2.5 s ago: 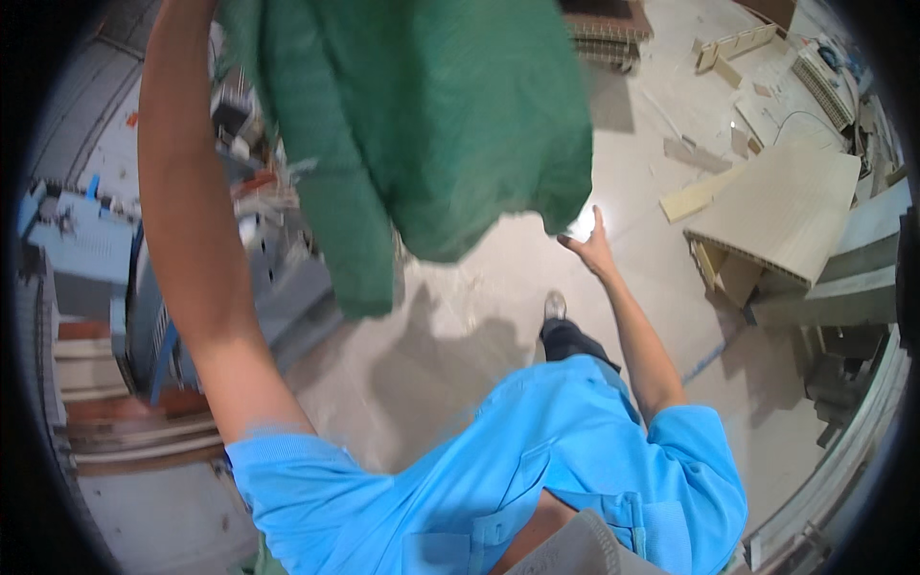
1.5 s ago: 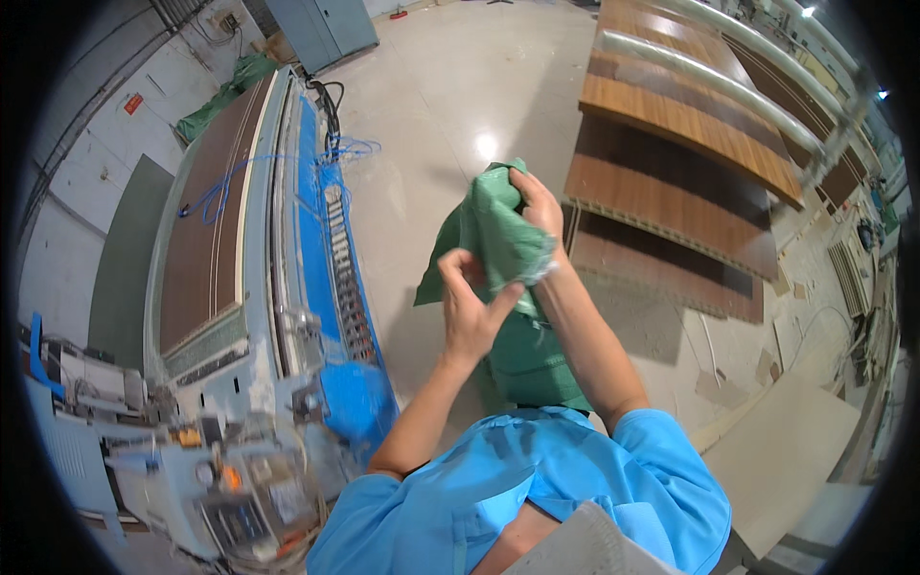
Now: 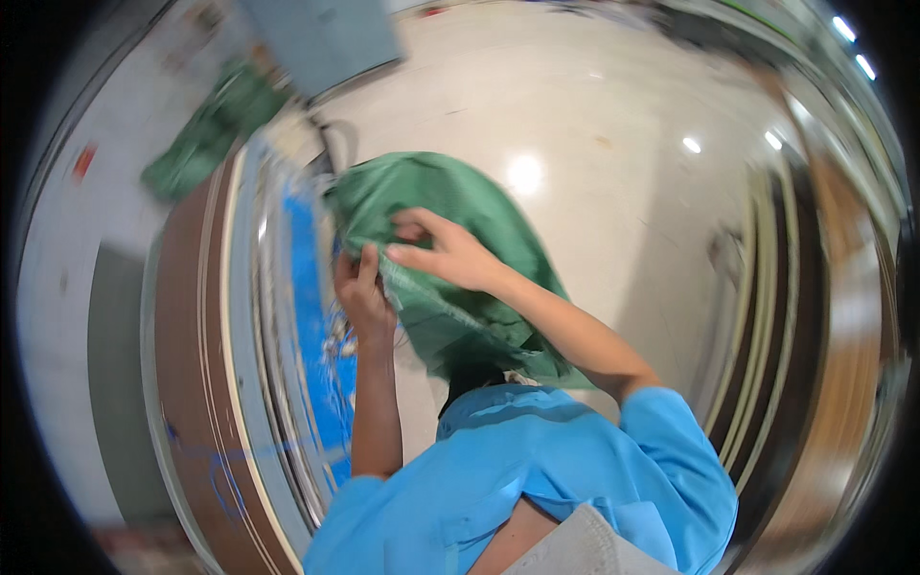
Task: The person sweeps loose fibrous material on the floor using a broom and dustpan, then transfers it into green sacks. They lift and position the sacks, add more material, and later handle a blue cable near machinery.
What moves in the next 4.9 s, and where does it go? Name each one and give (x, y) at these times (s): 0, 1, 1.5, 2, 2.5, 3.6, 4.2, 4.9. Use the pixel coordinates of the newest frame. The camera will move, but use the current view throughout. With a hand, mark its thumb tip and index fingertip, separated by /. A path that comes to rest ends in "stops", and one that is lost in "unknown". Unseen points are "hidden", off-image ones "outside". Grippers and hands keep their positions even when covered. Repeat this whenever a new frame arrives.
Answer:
green woven sack: (453, 273) (373, 51) (322, 29) (321, 32) (296, 69) (279, 58) (268, 69) (287, 65)
left hand: (376, 248)/(377, 244) (283, 107)/(283, 106) (341, 34)/(323, 42) (282, 58)/(285, 58) (243, 72)/(247, 74) (262, 69)/(271, 72) (244, 73)/(245, 77) (307, 59)/(307, 72)
right hand: (404, 253)/(408, 229) outside/(410, 4) outside outside (340, 66)/(340, 72) (277, 49)/(274, 53) (290, 61)/(280, 69) (270, 69)/(270, 72)

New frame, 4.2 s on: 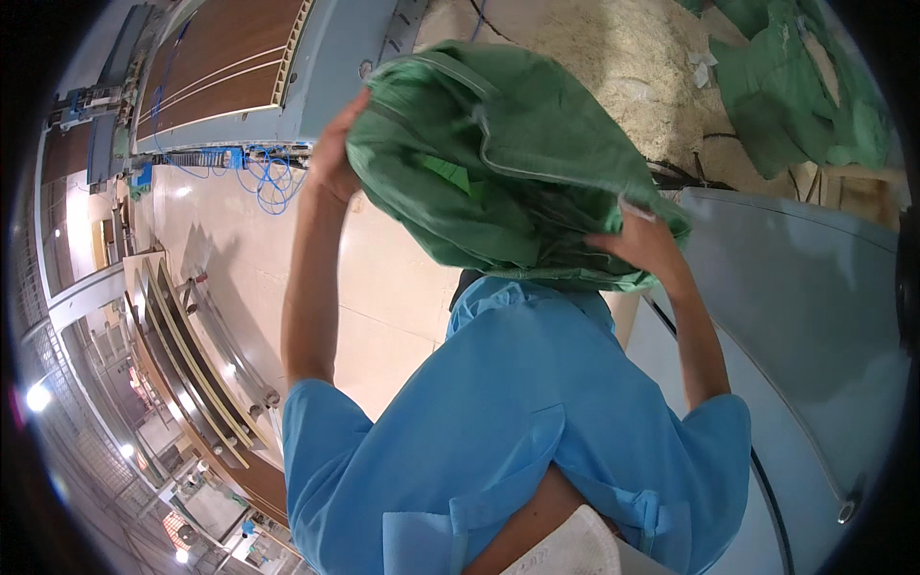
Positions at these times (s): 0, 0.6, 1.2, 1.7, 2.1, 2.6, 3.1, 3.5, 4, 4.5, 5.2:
green woven sack: (503, 165) (498, 235) (500, 68) (477, 144) (544, 109) (504, 119) (427, 121) (396, 240) (401, 263) (419, 107) outside
gray metal dustpan: (459, 140) (459, 140) (459, 140) (459, 140) (459, 140) (459, 140) (459, 140) (459, 140) (459, 140) (512, 97) (599, 34)
left hand: (358, 98)/(393, 91) (390, 301)/(383, 275) (397, 30)/(409, 28) (487, 133)/(480, 104) (466, 238)/(472, 222) (407, 140)/(432, 131) (360, 201)/(327, 176) (375, 319)/(375, 318) (374, 285)/(367, 299) (407, 121)/(392, 126) outside
right hand: (599, 239)/(618, 193) (586, 164)/(580, 160) outside (535, 174)/(540, 171) (609, 84)/(615, 74) (548, 72)/(551, 34) (430, 130)/(419, 131) (371, 136)/(366, 149) (448, 173)/(454, 187) (516, 110)/(520, 124) (584, 34)/(564, 40)

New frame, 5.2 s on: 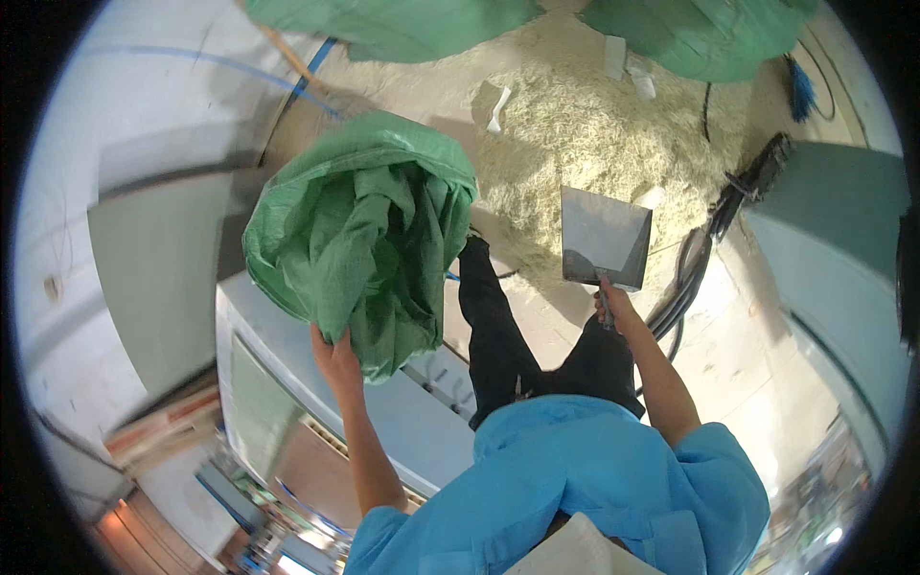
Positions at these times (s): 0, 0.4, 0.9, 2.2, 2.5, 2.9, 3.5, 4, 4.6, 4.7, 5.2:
green woven sack: (362, 237) (383, 89) outside (533, 3) (547, 3) outside (527, 10) (538, 18) (536, 10) stops
gray metal dustpan: (604, 240) (592, 317) (478, 300) (532, 174) (544, 135) (545, 33) (526, 33) (591, 29) (525, 180) (481, 231) (497, 261)
heap of pale fibrous shavings: (597, 144) (597, 144) (597, 144) (562, 149) (563, 100) (541, 5) (593, 124) stops
left hand: (345, 324)/(331, 309) (337, 88)/(332, 76) outside outside outside outside outside outside (493, 70)/(501, 71) (492, 96)/(484, 98) (550, 100)/(549, 105)
right hand: (607, 276)/(598, 296) (566, 345)/(556, 356) (450, 316)/(435, 321) (500, 173)/(495, 170) (516, 146)/(516, 146) (542, 56)/(543, 62) (547, 47)/(555, 53) (611, 55)/(619, 66) (481, 185)/(468, 192) (453, 234)/(435, 237) (496, 269)/(483, 280)

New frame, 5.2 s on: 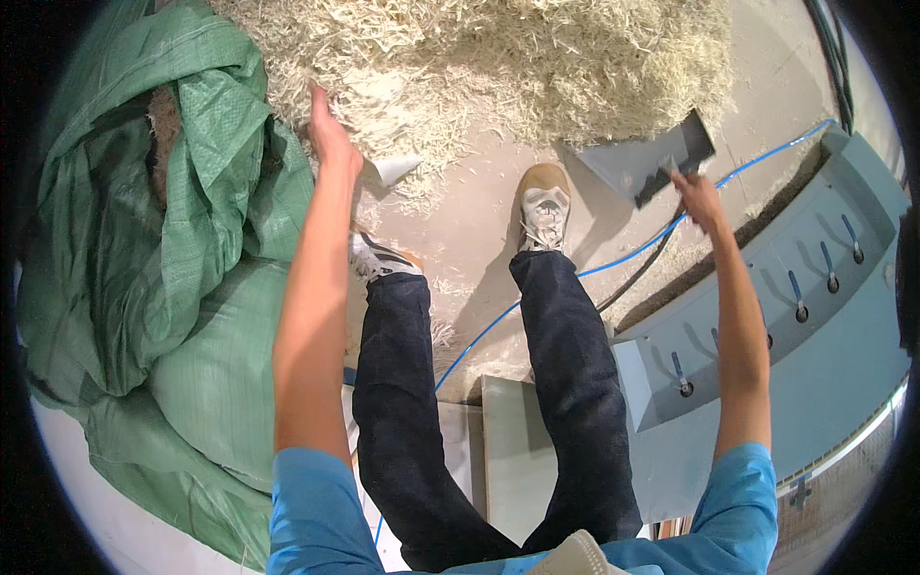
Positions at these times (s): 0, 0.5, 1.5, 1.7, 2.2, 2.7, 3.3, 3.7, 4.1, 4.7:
green woven sack: (165, 201) (165, 201) (165, 201) (190, 200) (178, 214) (221, 199) (53, 370) hidden (65, 337) (182, 214)
gray metal dustpan: (650, 158) (558, 156) (189, 233) (194, 177) (202, 74) (234, 32) hidden hidden hidden (91, 328)
heap of pale fibrous shavings: (503, 69) (495, 37) (93, 305) hidden hidden hidden hidden hidden hidden hidden
left hand: (322, 93)/(338, 86) outside (185, 271)/(219, 247) (320, 286)/(308, 266) (280, 297)/(262, 269) (158, 192)/(161, 198) (54, 393)/(49, 374) (59, 421)/(53, 404) (98, 367)/(62, 343) (201, 250)/(180, 214)
right hand: (671, 171)/(681, 192) (610, 59)/(615, 41) (161, 179)/(179, 158) (189, 164)/(202, 147) (285, 116)/(305, 86) (231, 103)/(256, 101) unknown

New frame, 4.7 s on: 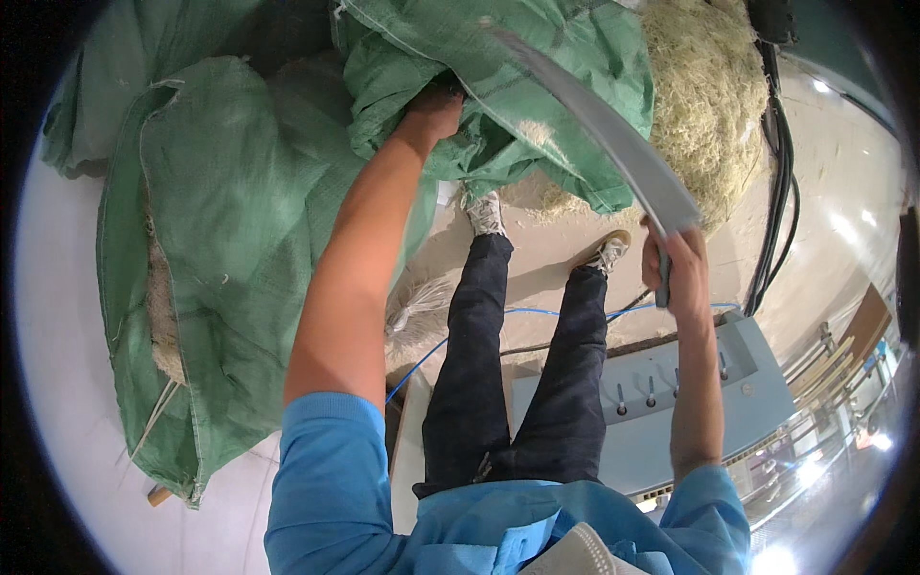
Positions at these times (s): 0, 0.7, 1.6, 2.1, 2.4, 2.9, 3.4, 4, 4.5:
green woven sack: (496, 93) (480, 83) (472, 108) (454, 47) stops
gray metal dustpan: (604, 129) hidden (547, 90) (553, 96) (672, 209) (646, 266) (636, 256) hidden hidden
heap of pale fibrous shavings: (697, 101) (697, 101) (697, 101) (697, 101) (697, 101) (697, 101) (697, 101) (664, 140) (713, 148)
left hand: (450, 115)/(459, 78) (462, 155)/(471, 135) (417, 110)/(418, 84) (505, 172)/(508, 151) (569, 243)/(575, 229) (619, 86)/(595, 87) (599, 27)/(564, 5) (647, 66)/(634, 61) (655, 109)/(633, 92)
right hand: (655, 223)/(647, 231) outside (603, 106)/(609, 101) (601, 154)/(607, 136) (671, 267)/(675, 265) (647, 293)/(637, 310) (645, 280)/(635, 296) (669, 173)/(665, 180) (723, 217)/(720, 223)

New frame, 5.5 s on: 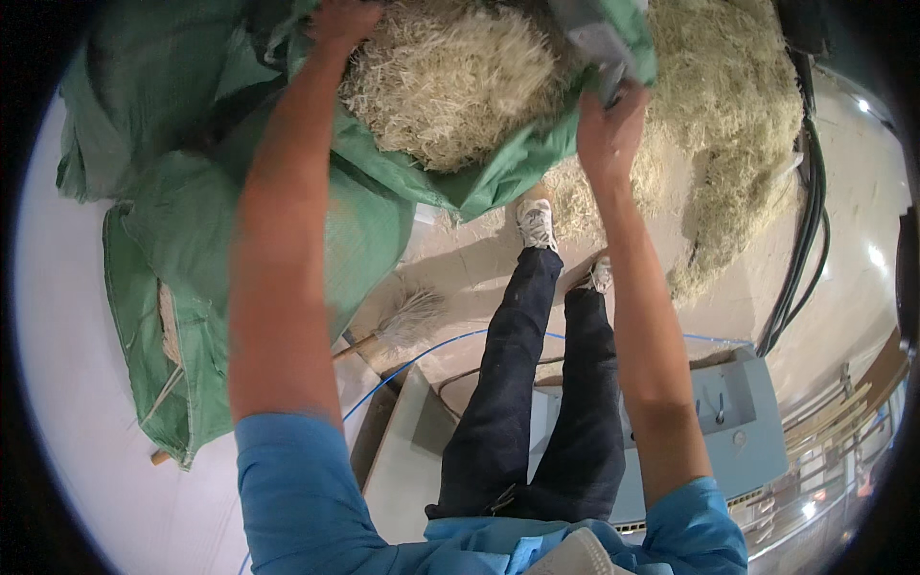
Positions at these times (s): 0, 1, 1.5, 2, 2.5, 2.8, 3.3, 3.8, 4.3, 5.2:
green woven sack: (460, 122) (470, 109) (470, 109) (470, 109) (470, 109) (470, 109) (470, 109) (470, 109) (624, 88) (663, 104)
gray metal dustpan: (601, 36) (729, 255) (695, 305) (724, 236) hidden hidden hidden hidden hidden (814, 154)
heap of pale fibrous shavings: (453, 83) (453, 83) (453, 83) (746, 190) (763, 217) (775, 206) (761, 213) (774, 136) (762, 101) (790, 152)
left hand: (375, 10)/outside (659, 199)/(660, 176) (777, 99)/(772, 68) (779, 118)/(765, 87) (782, 197)/(768, 150) (804, 213)/(786, 159) (782, 191)/(749, 133) (770, 54)/(769, 14) (642, 59)/(599, 56) (747, 186)/(724, 161)
right hand: (591, 96)/(618, 82) (714, 303)/(703, 309) (691, 332)/(681, 345) (714, 247)/(705, 251) (720, 251)/(720, 235) (728, 282)/(727, 269) (711, 288)/(700, 279) (746, 197)/(742, 184) (758, 179)/(753, 178) (805, 216)/(801, 202)

